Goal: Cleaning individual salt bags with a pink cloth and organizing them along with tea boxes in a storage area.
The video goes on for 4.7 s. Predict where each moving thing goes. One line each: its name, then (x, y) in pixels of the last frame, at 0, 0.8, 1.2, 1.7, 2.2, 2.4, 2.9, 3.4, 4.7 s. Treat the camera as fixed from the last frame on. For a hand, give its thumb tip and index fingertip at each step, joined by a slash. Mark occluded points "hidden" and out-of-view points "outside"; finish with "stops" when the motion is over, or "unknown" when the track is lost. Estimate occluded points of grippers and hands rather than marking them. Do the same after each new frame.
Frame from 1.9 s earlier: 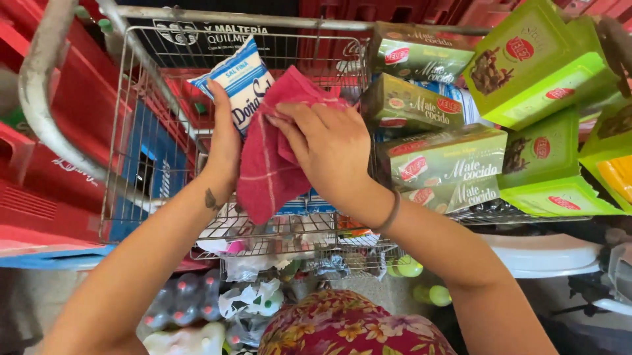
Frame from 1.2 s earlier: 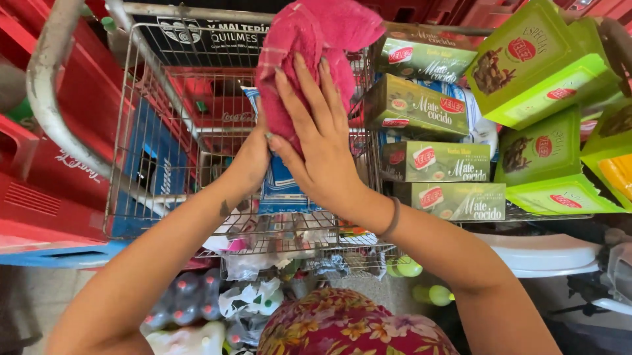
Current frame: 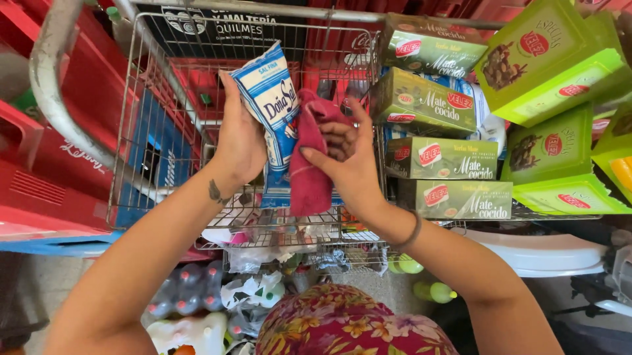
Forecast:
pink cloth: (312, 156) (320, 159) (316, 158) (300, 122) (316, 127) (312, 151) (305, 177) (354, 104) (294, 120)
blue and white salt bag: (272, 104) (286, 128) (290, 128) (272, 136) (238, 102) (249, 109) (264, 115) (298, 106) (293, 173)
left hand: (224, 71)/(279, 70) (271, 103)/(300, 98) (264, 98)/(291, 90) (257, 97)/(280, 87) (215, 84)/(238, 74) (229, 88)/(248, 76) (261, 97)/(278, 93) (298, 127)/(306, 126) (265, 95)/(298, 92)
right hand: (302, 150)/(349, 103) (308, 141)/(307, 115) (290, 157)/(308, 113) (282, 138)/(275, 104) (287, 164)/(292, 137) (295, 152)/(310, 109) (294, 147)/(304, 130) (323, 129)/(353, 112) (287, 153)/(293, 93)

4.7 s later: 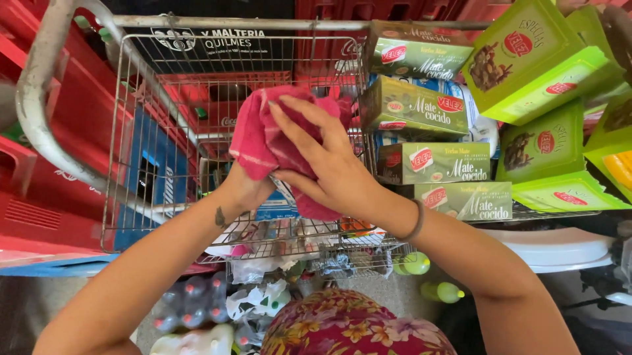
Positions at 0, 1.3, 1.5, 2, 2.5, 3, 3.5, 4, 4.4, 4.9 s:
pink cloth: (276, 138) (235, 121) (247, 136) (283, 172) (241, 95) (261, 133) (318, 127) (324, 122) (264, 97) (284, 157)
blue and white salt bag: (282, 187) (231, 102) (222, 87) (223, 110) (254, 156) (203, 106) (261, 101) (255, 113) (276, 157) (233, 115)
left hand: (250, 112)/(283, 106) (209, 97)/(248, 89) (193, 93)/(230, 75) (145, 93)/(179, 55) (212, 96)/(255, 82) (159, 95)/(188, 56) (173, 97)/(242, 78) (226, 97)/(235, 90) (246, 107)/(255, 104) (203, 102)/(212, 104)
right hand: (272, 171)/(272, 112) (242, 154)/(228, 105) (238, 171)/(217, 133) (302, 201)/(271, 187) (259, 129)/(242, 85) (266, 176)/(251, 139) (302, 125)/(314, 91) (313, 102)/(324, 94) (274, 124)/(256, 79) (302, 193)/(260, 177)

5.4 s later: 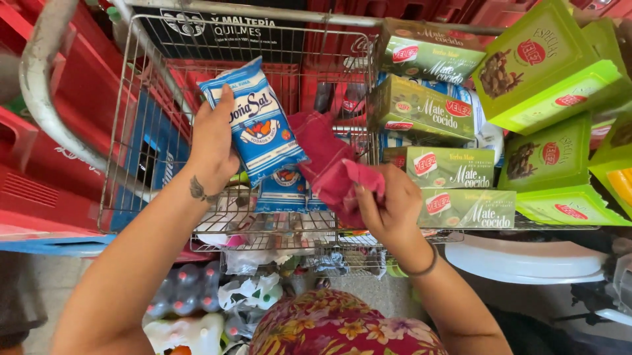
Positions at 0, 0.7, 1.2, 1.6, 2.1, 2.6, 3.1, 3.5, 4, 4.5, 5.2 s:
pink cloth: (334, 170) (469, 195) (469, 197) (465, 198) (465, 198) (465, 200) (461, 198) (459, 198) (462, 199) (460, 197) (483, 178)
blue and white salt bag: (253, 120) (284, 127) (332, 91) (336, 99) stops
left hand: (227, 85)/(234, 95) (278, 93)/(279, 99) (324, 59)/(324, 65) (336, 68)/(337, 82) (337, 87)/(326, 63) (356, 116)/(348, 83) (310, 152)/(302, 128) (314, 158)/(306, 131) (351, 173)/(348, 144) (343, 193)/(353, 160) (362, 166)/(366, 153)
right hand: (361, 188)/(365, 186) (617, 166)/outside (597, 164)/(605, 148) (593, 164)/(597, 146) (589, 164)/(593, 147) (587, 164)/(591, 145) (582, 163)/(588, 144) (580, 163)/(584, 146) (583, 162)/(583, 149) (583, 161)/(588, 143) (583, 122)/(587, 108)

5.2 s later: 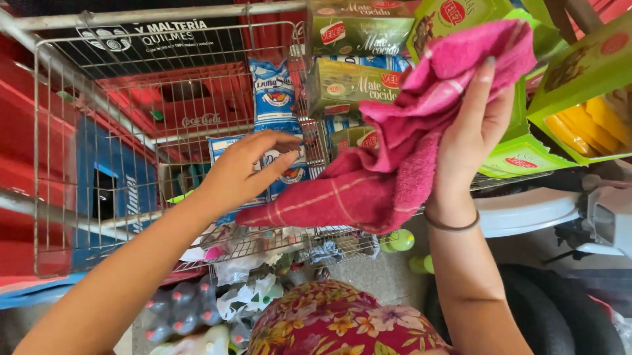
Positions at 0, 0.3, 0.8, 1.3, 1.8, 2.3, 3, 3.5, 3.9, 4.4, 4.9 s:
pink cloth: (410, 148) (318, 101) (250, 172) (278, 185) (274, 182) (267, 180) (267, 180) (267, 179) (265, 179) stops
green mate cocido tea box: (355, 87) (355, 87) (355, 87) (355, 87) (358, 86) (387, 74) (419, 147) (425, 138) (476, 74) (438, 92) (422, 69)
left hand: (291, 159)/(299, 143) (296, 192)/(299, 143) (235, 145)/(238, 124) (282, 164)/(272, 158) (304, 166)/(290, 160) (295, 166)/(286, 156) (299, 171)/(286, 161) (299, 171)/(286, 162) (298, 173)/(285, 163) stops
right hand: (487, 74)/(491, 59) (363, 53)/(433, 18) (272, 200)/(276, 175) (346, 170)/(341, 152) (367, 114)/(365, 72) (395, 118)/(398, 32) (428, 184)/(435, 108) (439, 174)/(447, 115) (465, 114)/(528, 56) (425, 121)/(472, 72) (335, 110)/(333, 96)

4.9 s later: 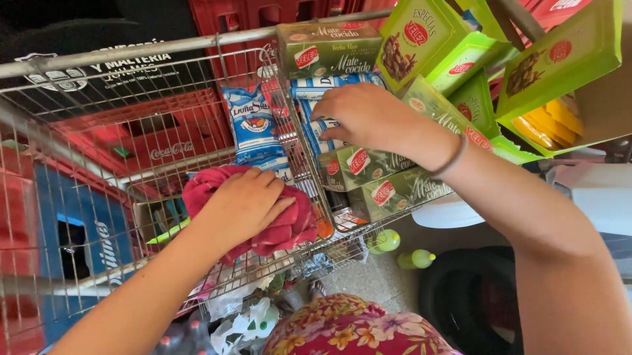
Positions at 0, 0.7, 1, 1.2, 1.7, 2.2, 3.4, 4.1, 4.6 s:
pink cloth: (259, 217) (256, 213) (255, 212) (255, 212) (262, 225) (262, 225) (248, 203) (216, 205) (208, 140)
blue and white salt bag: (324, 138) (324, 138) (334, 142) (330, 136) (315, 89) hidden (84, 176) (137, 182) (118, 174)
left hand: (289, 203)/(278, 189) (288, 203)/(278, 187) (288, 203)/(278, 187) (289, 202)/(278, 188) (293, 187)/(272, 152) (229, 179)/(221, 124) (54, 120)/(123, 98) (157, 127)/(242, 139) (151, 126)/(213, 138)
right hand: (322, 135)/(318, 121) (311, 146)/(306, 137) (315, 153)/(315, 143) (317, 133)/(320, 121) (328, 43)/(345, 46) (210, 101)/(228, 108) (272, 196)/(276, 176) (211, 255)/(213, 184) (195, 146)/(204, 86)

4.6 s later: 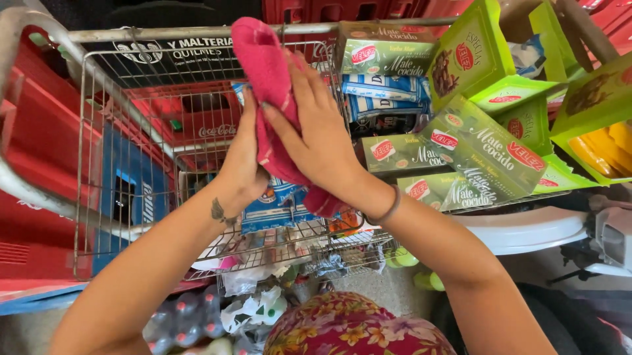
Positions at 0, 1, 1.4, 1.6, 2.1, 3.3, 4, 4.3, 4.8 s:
pink cloth: (276, 108) (340, 132) (357, 142) (349, 145) (361, 131) (303, 184) (263, 103) (285, 142) (252, 88)
blue and white salt bag: (243, 97) (291, 90) (311, 101) (295, 105) (252, 111) (242, 104) (227, 118) (214, 98) (251, 142)
left hand: (230, 90)/(278, 110) (240, 87)/(291, 96) (279, 103)/(257, 109) (258, 84)/(287, 102) (194, 87)/(254, 68) (185, 86)/(240, 67) (194, 88)/(245, 70) (154, 70)/(208, 50) (198, 93)/(242, 80)
right hand: (267, 111)/(283, 60) (336, 139)/(359, 107) (362, 91)/(368, 95) (350, 101)/(352, 98) (368, 114)/(376, 97) (323, 197)/(305, 161) (267, 129)/(267, 82) (290, 164)/(292, 122) (274, 126)/(265, 67)

